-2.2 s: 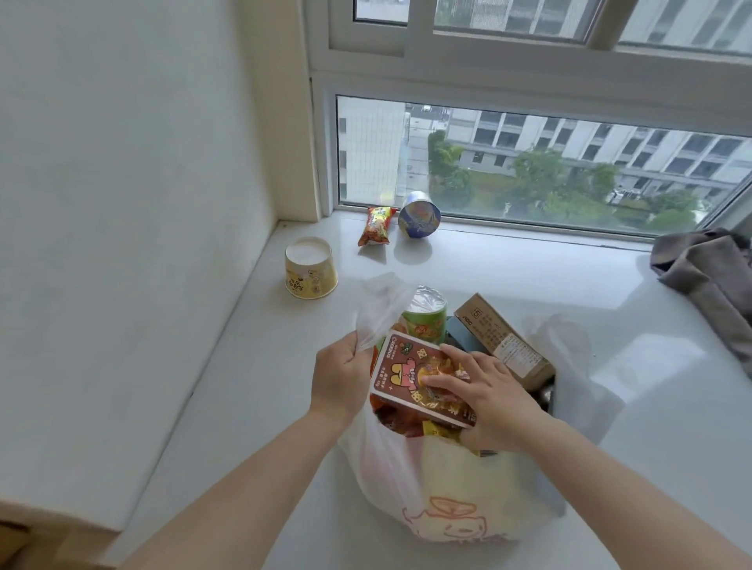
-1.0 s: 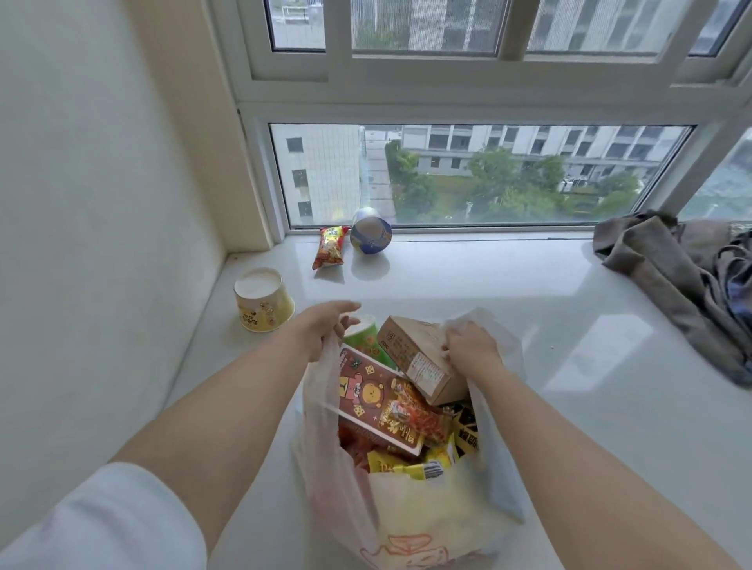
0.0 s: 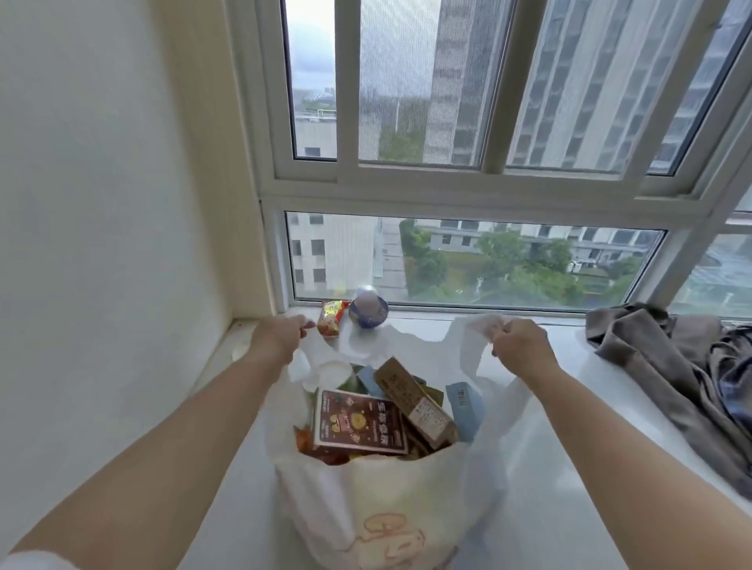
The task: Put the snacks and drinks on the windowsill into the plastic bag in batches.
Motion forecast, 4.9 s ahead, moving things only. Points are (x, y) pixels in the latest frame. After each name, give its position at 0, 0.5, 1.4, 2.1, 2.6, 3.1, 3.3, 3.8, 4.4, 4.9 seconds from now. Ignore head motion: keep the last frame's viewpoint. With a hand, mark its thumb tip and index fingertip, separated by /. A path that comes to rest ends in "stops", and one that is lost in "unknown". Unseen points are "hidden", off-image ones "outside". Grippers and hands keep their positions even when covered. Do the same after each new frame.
white plastic shopping bag: (394, 452) (386, 465) (402, 483) stops
yellow instant noodle cup: (258, 368) (258, 368) (258, 368) (260, 371) (254, 375) (228, 400) (233, 361) (284, 297) (364, 340) (402, 414)
red and yellow snack packet: (333, 317) (333, 317) (333, 317) (321, 310) (300, 336) (286, 311) (277, 285) (319, 337) (404, 457) (404, 457)
dark red cartoon snack box: (360, 423) (341, 425) stops
brown cardboard box: (415, 403) (415, 386) (415, 386) (415, 386) (415, 386) (415, 386) (415, 386) (415, 386) (437, 402) (455, 401)
left hand: (302, 321)/(315, 326) (263, 372)/(267, 344) (280, 346)/(263, 330) (280, 339)/(271, 331) (285, 352)/(265, 328) (258, 384)/(242, 349) (264, 355)/(244, 313) (305, 305)/(268, 243) (371, 345)/(334, 278) (403, 422)/(413, 343)
right hand: (494, 325)/(495, 348) (428, 335)/(445, 302) (313, 329)/(320, 322) (313, 324)/(330, 316) (314, 356)/(322, 346) (291, 336)/(310, 334) (293, 320)/(306, 313) (351, 376)/(377, 336) (446, 397)/(435, 365) (449, 357)/(483, 365)

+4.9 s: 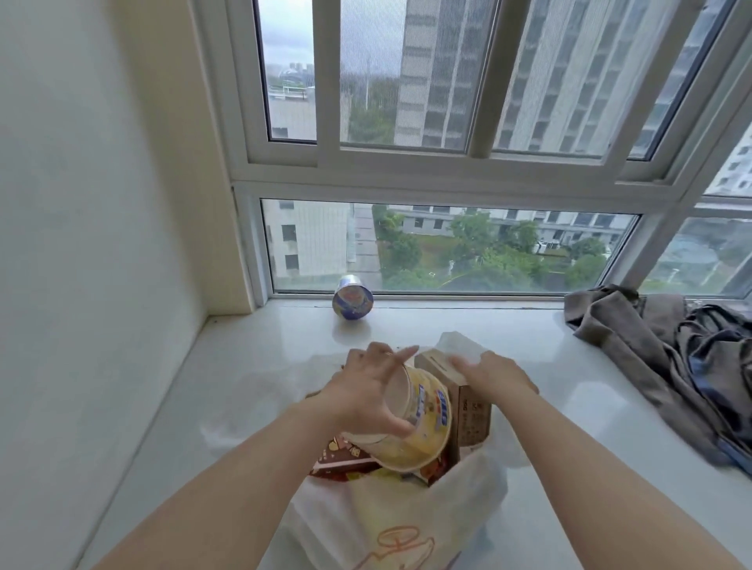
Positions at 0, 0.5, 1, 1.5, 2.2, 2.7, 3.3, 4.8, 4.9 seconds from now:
white plastic shopping bag: (394, 470) (394, 470) (394, 470) (394, 476) (400, 499) (359, 400) stops
yellow instant noodle cup: (405, 417) (412, 428) (403, 424) (400, 439) (407, 432) stops
brown cardboard box: (458, 400) (477, 401) (463, 425) (464, 437) stops
left hand: (410, 428)/(415, 343) (438, 426)/(436, 344) (452, 390)/(414, 341) (460, 411)/(447, 369) (366, 351)/(360, 329) (305, 325)/(298, 312) (288, 348)/(279, 340) (305, 358)/(287, 340) (305, 358)/(287, 342)
right hand: (451, 354)/(483, 359) (472, 354)/(477, 353) (456, 389)/(456, 382) (483, 349)/(485, 349) (414, 318)/(419, 305) (356, 314)/(363, 306) (343, 308)/(344, 294) stops

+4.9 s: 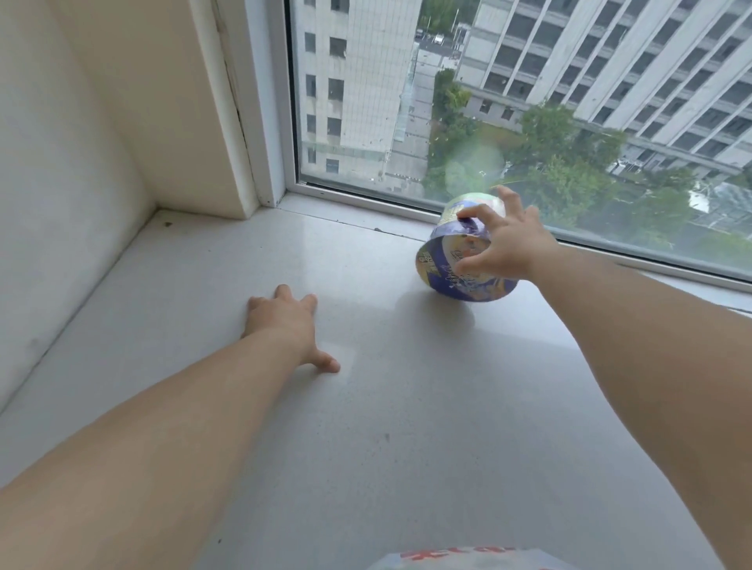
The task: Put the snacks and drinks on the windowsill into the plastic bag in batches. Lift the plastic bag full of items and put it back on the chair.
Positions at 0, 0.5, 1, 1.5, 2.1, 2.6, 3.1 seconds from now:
white plastic shopping bag: (470, 559) (470, 559) (470, 559) (470, 559) outside outside outside
blue instant noodle cup: (468, 249) (450, 273) (450, 376) hidden hidden hidden hidden
left hand: (345, 366)/(310, 305) (343, 367)/(310, 304) (344, 430)/(310, 392) unknown
right hand: (455, 268)/(459, 213) (448, 285)/(467, 223) (444, 367)/(514, 276) unknown

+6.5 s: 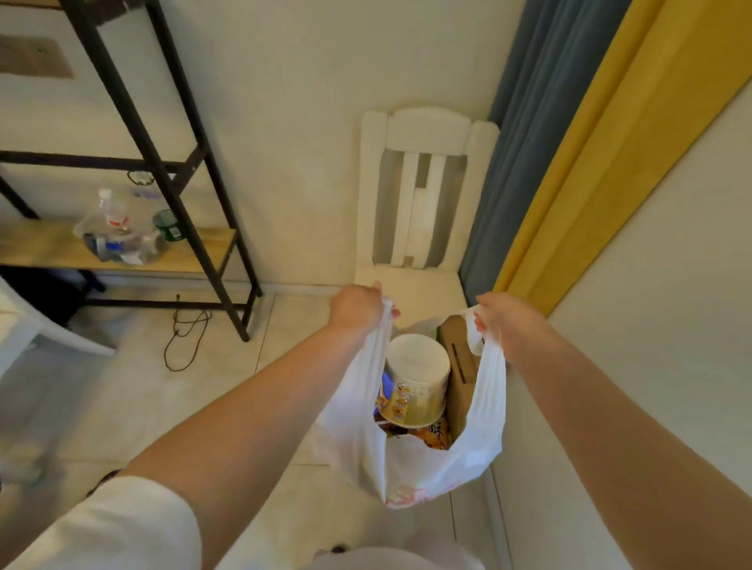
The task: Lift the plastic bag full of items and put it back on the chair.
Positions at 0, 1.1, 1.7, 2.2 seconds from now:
white plastic shopping bag: (414, 417) (435, 238) (430, 243) (436, 237)
yellow instant noodle cup: (414, 380) (432, 220) stops
red and yellow snack packet: (432, 434) (447, 243) (437, 246) (439, 241)
blue instant noodle cup: (387, 385) (412, 235) (404, 234) hidden
brown cardboard box: (459, 370) (458, 227) (455, 235) hidden
left hand: (392, 290)/(369, 295) (410, 178)/(407, 186) (395, 192)/(384, 186) (420, 210)/(414, 186)

